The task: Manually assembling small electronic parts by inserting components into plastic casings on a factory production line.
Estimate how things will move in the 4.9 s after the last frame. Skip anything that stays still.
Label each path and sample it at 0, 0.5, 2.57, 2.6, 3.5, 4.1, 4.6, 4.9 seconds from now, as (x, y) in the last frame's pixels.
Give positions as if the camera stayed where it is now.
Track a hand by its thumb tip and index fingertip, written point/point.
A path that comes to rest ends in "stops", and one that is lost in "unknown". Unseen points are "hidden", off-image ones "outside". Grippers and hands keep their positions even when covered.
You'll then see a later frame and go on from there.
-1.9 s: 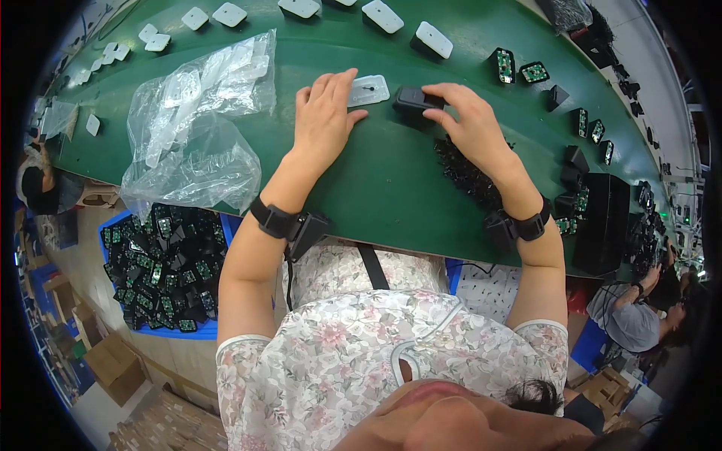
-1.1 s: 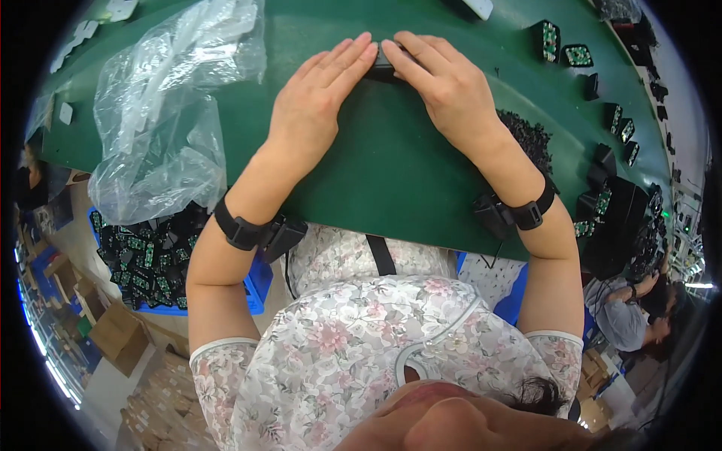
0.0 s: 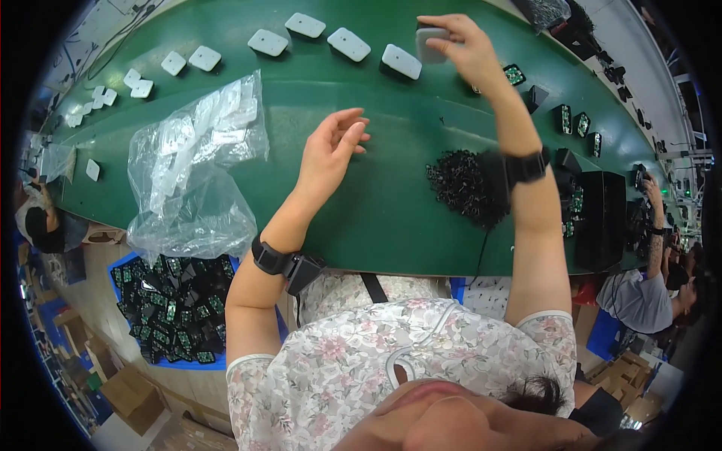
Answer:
white plastic cover: (432, 45) (440, 45) hidden hidden (417, 37) stops
white plastic cover: hidden hidden (384, 125) (385, 125) (376, 134) (382, 133) (393, 138) (390, 139)
small black pin: hidden hidden hidden hidden (405, 142) (392, 136) (389, 147) (387, 143)
left hand: (359, 124)/(362, 114) (355, 127)/(361, 125) (341, 200)/(356, 181) (337, 182)/(348, 163) (379, 153)/(385, 129) (383, 149)/(382, 134) (385, 152)/(387, 147) (382, 148)/(385, 148)
right hand: (426, 46)/(418, 22) (433, 35)/(432, 20) (384, 148)/(376, 140) (380, 153)/(373, 147) (414, 143)/(414, 132) (402, 145)/(408, 141) (396, 149)/(404, 148) (401, 146)/(418, 127)

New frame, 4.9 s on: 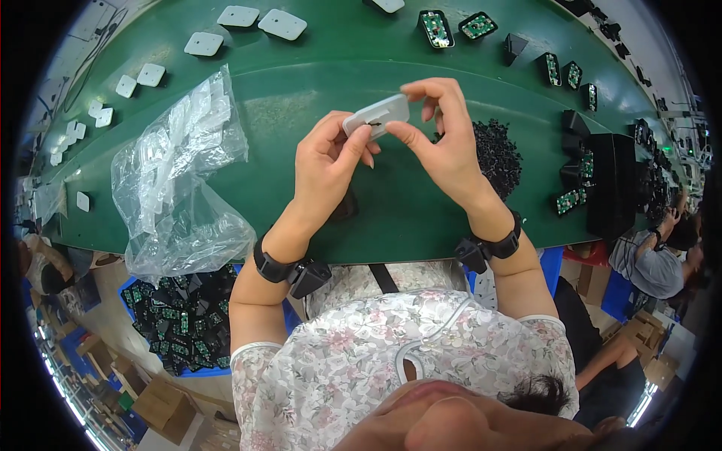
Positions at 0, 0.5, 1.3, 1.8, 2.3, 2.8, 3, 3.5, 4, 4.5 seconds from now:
white plastic cover: (376, 117) (371, 114) (341, 110) (318, 108) stops
black casing with circuit board: (435, 28) (435, 28) (360, 97) (362, 148) (355, 149) (360, 157) (355, 157) (360, 169) (347, 180) (359, 128)
small black pin: (373, 123) (363, 113) hidden hidden hidden (321, 111) (321, 111) (321, 111) (321, 111) hidden
left hand: (368, 129)/(372, 126) (339, 110)/(347, 105) (341, 110)/(338, 76) (318, 148)/(345, 117) (347, 162)/(321, 116) (359, 179)/(332, 121) (354, 179)/(327, 122) (369, 183)/(347, 130) (364, 199)/(341, 144) (301, 124)/(326, 126)
right hand: (390, 124)/(406, 100) (377, 112)/(387, 100) (358, 134)/(379, 77) (370, 139)/(368, 128) (365, 143)/(372, 134) (367, 158)/(374, 134) (368, 168)/(364, 152) (371, 153)/(373, 142) (369, 177)/(362, 171) (380, 140)/(353, 87)

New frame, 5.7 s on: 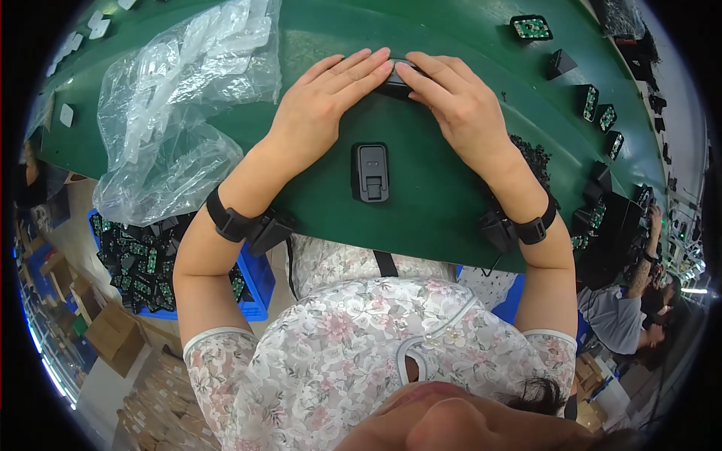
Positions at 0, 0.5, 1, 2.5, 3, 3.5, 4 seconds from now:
white plastic cover: hidden (401, 32) (398, 35) outside stops
black casing with circuit board: (395, 79) hidden hidden hidden hidden outside outside
clear plastic bag: (175, 113) (175, 113) (175, 113) (205, 93) (124, 62) (198, 87) (127, 81)
bunch of white plastic covers: (186, 62) (186, 62) (186, 62) (203, 64) (138, 57) (173, 51) (173, 89)
left hand: (344, 92)/(390, 66) (390, 50)/(388, 44) (395, 63)/(397, 58) (126, 80)/(122, 89) (82, 131)/(83, 134) (128, 122)/(125, 118) (59, 106)/(48, 105)
right hand: (418, 92)/(405, 65) (433, 42)/(430, 18) (408, 26)/outside outside outside (237, 31)/(248, 14) outside

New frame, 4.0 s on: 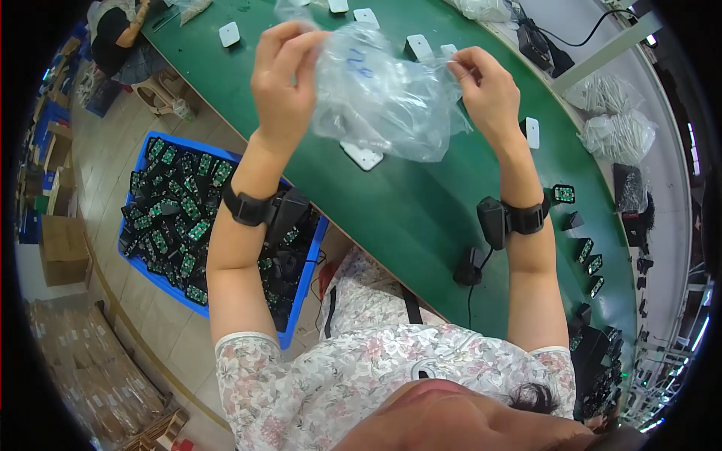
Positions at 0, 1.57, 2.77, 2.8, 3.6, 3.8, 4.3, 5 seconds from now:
clear plastic bag: (378, 96) (448, 69) (277, 132) (286, 129) hidden hidden hidden hidden
white plastic cover: hidden (339, 143) (339, 143) (339, 143) (339, 143) (340, 147) (333, 133) (488, 182)
left hand: (318, 44)/(319, 32) (401, 122)/(377, 90) (250, 118)/(243, 111) (262, 106)/(253, 103) (221, 129)/(220, 120) (324, 156)/(316, 128) (318, 140)/(314, 114) (481, 171)/(485, 162)
right hand: (451, 65)/(456, 63) (455, 77)/(459, 58) (423, 178)/(419, 149) (431, 182)/(427, 155) (456, 190)/(452, 180) (459, 197)/(455, 187) (546, 240)/(548, 236) (508, 260)/(515, 254)

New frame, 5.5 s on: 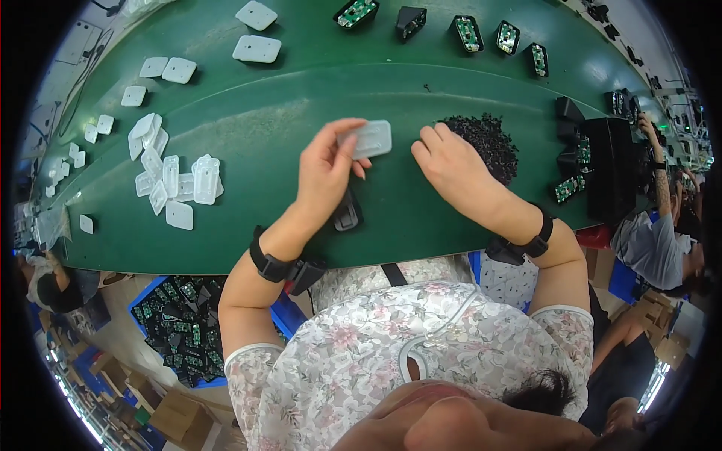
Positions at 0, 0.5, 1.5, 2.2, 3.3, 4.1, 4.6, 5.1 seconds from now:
black casing with circuit board: (355, 12) (355, 12) (355, 12) (355, 12) (315, 10) (301, 159) (299, 179) (277, 134)
white plastic cover: (364, 140) (365, 133) (361, 154) (363, 169) (281, 152) (289, 170) (297, 152) (306, 133)
small black pin: hidden (400, 128) (355, 158) hidden hidden hidden hidden hidden
left hand: (355, 136)/(364, 122) (360, 144)/(364, 128) (347, 164)/(349, 147) (351, 176)/(350, 172) (281, 137)/(254, 127) (285, 183)/(269, 149) (296, 201)/(299, 165) (305, 150)/(291, 136)
right hand: (436, 162)/(431, 153) (406, 124)/(406, 124) (371, 158)/(378, 155) (365, 174)/(375, 155) (330, 15)/outside (345, 142)/(304, 133) (350, 159)/(305, 156) (308, 122)/(293, 98)

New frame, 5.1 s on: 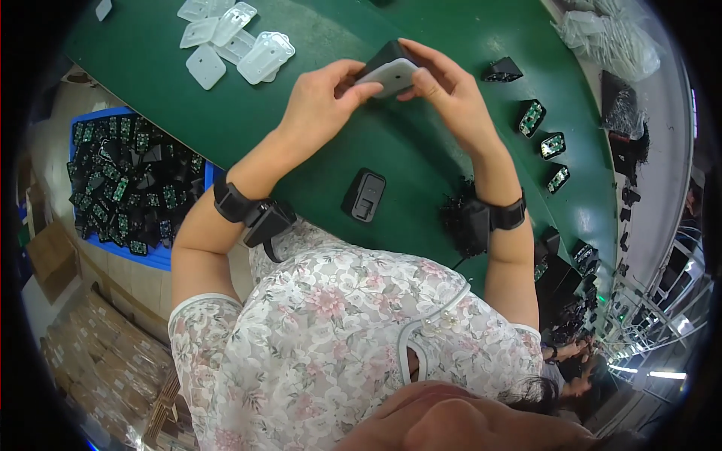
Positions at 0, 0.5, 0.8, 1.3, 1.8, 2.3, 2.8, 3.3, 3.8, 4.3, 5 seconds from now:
black casing with circuit board: (385, 61) (409, 28) hidden hidden hidden hidden hidden hidden hidden hidden hidden
white plastic cover: (389, 79) (413, 54) (435, 13) hidden hidden hidden hidden hidden hidden hidden hidden
white plastic cover: (265, 58) (265, 58) (265, 58) (297, 51) (384, 107) (438, 148) (431, 126) (455, 134) (447, 133) stops
small black pin: hidden hidden hidden hidden hidden hidden hidden (429, 145) (418, 134) stops
left hand: (375, 90)/(368, 71) (371, 86)/(358, 66) (302, 62)/(283, 29) (277, 57)/(268, 37) (342, 93)/(342, 72) (399, 137)/(415, 136) (392, 125)/(407, 121) (409, 141)/(429, 136) (410, 139)/(414, 126) (410, 139)/(413, 135) (412, 141)/(414, 135)
right hand: (408, 74)/(401, 48) (420, 49)/(430, 22) (438, 3)/outside outside (479, 191)/(486, 188) (455, 169)/(463, 164) (455, 182)/(463, 176) (438, 153)/(442, 137) (430, 148)/(437, 145) (427, 143)/(438, 139) (415, 147)/(424, 147)

